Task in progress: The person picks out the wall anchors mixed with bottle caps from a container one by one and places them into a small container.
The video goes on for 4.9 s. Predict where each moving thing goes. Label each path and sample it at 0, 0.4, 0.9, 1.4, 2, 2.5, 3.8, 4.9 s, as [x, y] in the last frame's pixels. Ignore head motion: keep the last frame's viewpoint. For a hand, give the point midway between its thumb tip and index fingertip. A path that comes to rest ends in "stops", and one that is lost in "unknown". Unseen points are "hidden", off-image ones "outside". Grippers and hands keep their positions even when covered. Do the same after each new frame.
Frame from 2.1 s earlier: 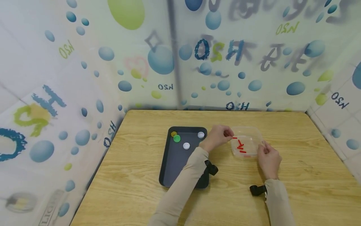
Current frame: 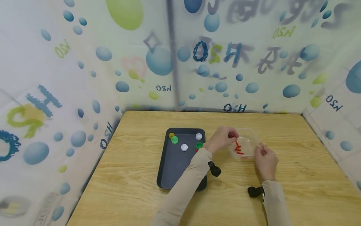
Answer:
left hand: [235, 138] [228, 135] [215, 133] [208, 133] [201, 135] [196, 139] [194, 148] [195, 150]

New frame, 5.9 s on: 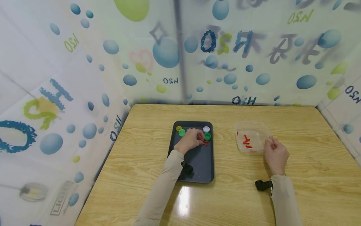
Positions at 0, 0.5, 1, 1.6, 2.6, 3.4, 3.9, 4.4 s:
red wall anchor: [205, 144] [206, 143] [205, 142] [207, 136] [227, 133] [241, 135] [249, 137] [252, 140]
left hand: [201, 142] [204, 143] [203, 142] [204, 135] [224, 132] [238, 134] [245, 136] [248, 138]

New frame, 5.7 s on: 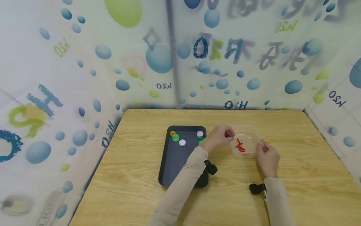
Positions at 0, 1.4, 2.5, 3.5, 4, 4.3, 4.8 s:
red wall anchor: [202, 145] [202, 145] [202, 145] [202, 145] [201, 140] [204, 138] [214, 136]
left hand: [231, 138] [203, 136] [198, 145] [197, 144] [197, 140] [200, 138] [210, 136]

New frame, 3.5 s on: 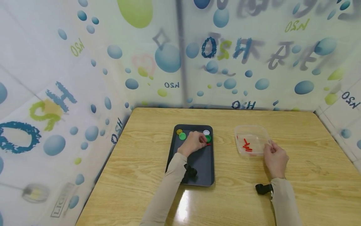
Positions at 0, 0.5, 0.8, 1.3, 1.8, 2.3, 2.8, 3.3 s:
red wall anchor: [208, 144] [208, 139] [211, 137] [221, 135] [234, 137] [242, 139] [249, 140] [251, 141]
left hand: [204, 144] [203, 139] [206, 137] [217, 135] [228, 137] [237, 138] [244, 139] [249, 141]

